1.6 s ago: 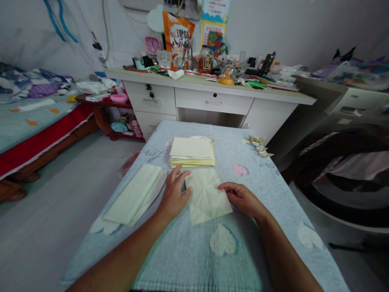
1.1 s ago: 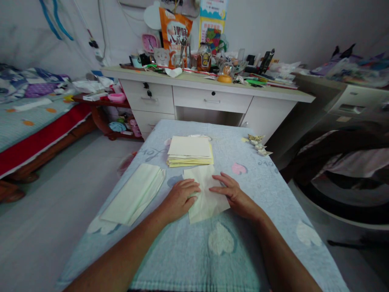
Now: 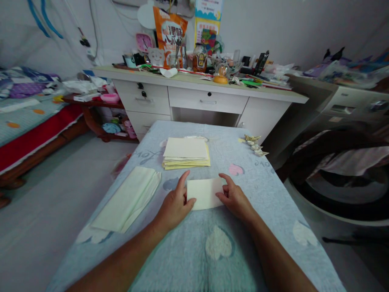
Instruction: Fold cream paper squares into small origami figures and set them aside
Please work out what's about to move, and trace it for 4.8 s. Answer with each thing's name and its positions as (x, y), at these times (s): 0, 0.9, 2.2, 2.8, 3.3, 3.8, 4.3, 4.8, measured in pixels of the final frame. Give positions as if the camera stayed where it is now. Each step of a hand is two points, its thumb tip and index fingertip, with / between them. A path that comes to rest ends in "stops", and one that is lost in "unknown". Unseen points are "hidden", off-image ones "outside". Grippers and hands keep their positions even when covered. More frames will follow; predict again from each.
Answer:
left hand: (193, 199)/(190, 174) (192, 200)/(195, 195) (189, 199)/(192, 189) (186, 201)/(191, 189) (191, 196)/(197, 190) (193, 198)/(203, 191) stops
right hand: (218, 194)/(218, 176) (217, 195)/(219, 179) (218, 194)/(215, 184) (218, 195)/(216, 184) (218, 194)/(221, 185) (218, 194)/(222, 186) (219, 194)/(214, 193) (203, 200)/(210, 194)

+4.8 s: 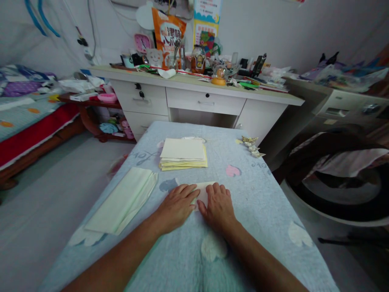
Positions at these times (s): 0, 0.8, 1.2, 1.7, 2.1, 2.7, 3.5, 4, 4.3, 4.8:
cream paper square: (202, 195) (200, 196) (201, 197) (200, 197) (200, 196) (199, 203) (201, 194) (200, 200) stops
left hand: (194, 205)/(201, 193) (185, 211)/(197, 193) (180, 211)/(193, 190) (181, 210)/(190, 184) (191, 200)/(188, 182) (190, 199)/(190, 174) (191, 198)/(195, 194) (189, 210)/(196, 210) (192, 205)/(194, 190) (191, 202)/(191, 184)
right hand: (199, 201)/(207, 195) (203, 207)/(214, 186) (218, 206)/(226, 178) (221, 204)/(221, 177) (205, 200)/(210, 177) (206, 197)/(208, 188) (213, 192)/(209, 184) (207, 212)/(207, 211) (209, 205)/(208, 196) (209, 199)/(209, 190)

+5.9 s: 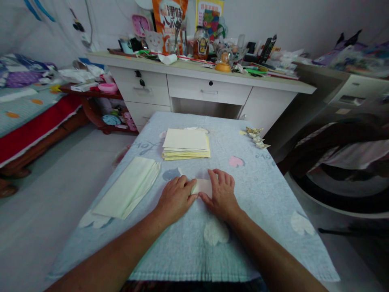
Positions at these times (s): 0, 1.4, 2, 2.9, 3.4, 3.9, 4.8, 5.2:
cream paper square: (203, 188) (205, 185) (206, 178) (201, 184) (200, 181) stops
left hand: (196, 195)/(197, 183) (191, 193)/(195, 193) (194, 195)/(204, 184) (192, 190)/(195, 187) (190, 189)/(194, 190) (187, 194)/(196, 193) (193, 191)/(193, 192) (193, 191)/(192, 192)
right hand: (201, 192)/(209, 171) (215, 193)/(211, 174) (221, 192)/(211, 184) (211, 207)/(205, 201) (205, 207)/(204, 204) (205, 195)/(207, 198) (207, 189)/(210, 192) (208, 188)/(211, 191)

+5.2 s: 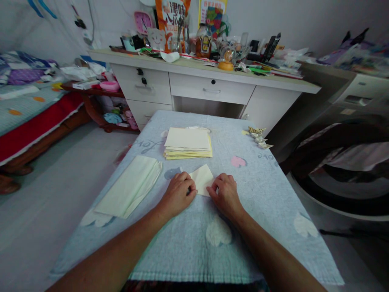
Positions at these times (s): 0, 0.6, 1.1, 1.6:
left hand: (195, 191)/(194, 192) (189, 188)/(194, 189) (197, 190)/(196, 188) (197, 191)/(206, 191)

